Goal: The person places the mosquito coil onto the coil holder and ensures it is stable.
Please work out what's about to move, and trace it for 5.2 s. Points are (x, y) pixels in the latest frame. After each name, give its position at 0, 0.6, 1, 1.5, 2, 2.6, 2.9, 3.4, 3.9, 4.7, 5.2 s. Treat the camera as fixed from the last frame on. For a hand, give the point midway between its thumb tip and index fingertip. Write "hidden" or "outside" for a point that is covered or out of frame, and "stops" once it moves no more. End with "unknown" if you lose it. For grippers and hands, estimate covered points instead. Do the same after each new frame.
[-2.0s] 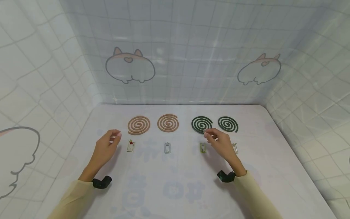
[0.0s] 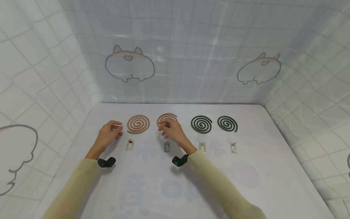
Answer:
right hand: (154, 125) (144, 124) (140, 126) (141, 124) (141, 125) (140, 125) (140, 123) (140, 122) (138, 121) (137, 122) (136, 123)

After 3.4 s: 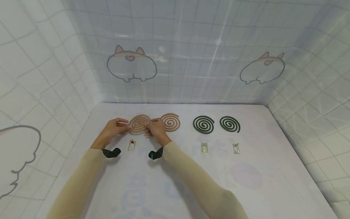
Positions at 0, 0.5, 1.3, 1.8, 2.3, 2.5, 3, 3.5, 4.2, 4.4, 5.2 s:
brown mosquito coil: (139, 124) (139, 123) (138, 122) (137, 123) (135, 125) (135, 127) (134, 130) (134, 133) (131, 138) stops
left hand: (122, 124) (124, 123) (123, 123) (123, 124) (120, 126) (119, 127) (119, 130) (119, 133) (120, 138) stops
right hand: (142, 123) (140, 121) (139, 122) (138, 123) (136, 125) (136, 126) (135, 130) (135, 134) (133, 139) stops

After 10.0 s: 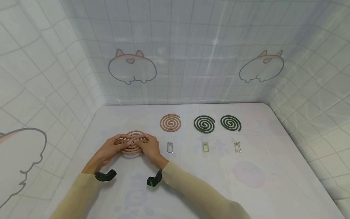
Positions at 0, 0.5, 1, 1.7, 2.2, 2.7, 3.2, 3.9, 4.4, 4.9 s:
left hand: (124, 141) (124, 141) (124, 141) (124, 142) (124, 143) (124, 142) (122, 142) (120, 142) (118, 143) (115, 141)
right hand: (129, 140) (129, 140) (129, 139) (129, 141) (129, 140) (128, 139) (128, 140) (132, 139) (134, 139) (136, 137)

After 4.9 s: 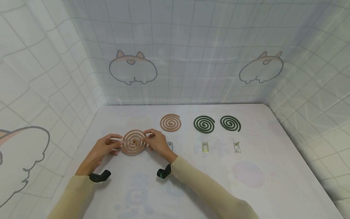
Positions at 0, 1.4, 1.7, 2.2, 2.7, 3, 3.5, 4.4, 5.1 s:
left hand: (115, 141) (130, 123) (138, 121) (149, 118) (156, 118) (157, 119) (157, 120) stops
right hand: (137, 137) (158, 123) (163, 121) (169, 119) (172, 118) (173, 118) (174, 120) (173, 122) (173, 124)

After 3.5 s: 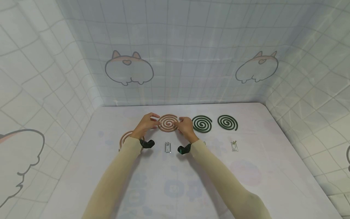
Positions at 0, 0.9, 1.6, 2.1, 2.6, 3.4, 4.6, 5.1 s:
left hand: (155, 121) (155, 121) (156, 123) (156, 122) (155, 121) (156, 122) (156, 127) (156, 130)
right hand: (171, 120) (170, 122) (170, 124) (170, 122) (168, 119) (168, 119) (169, 124) (168, 128)

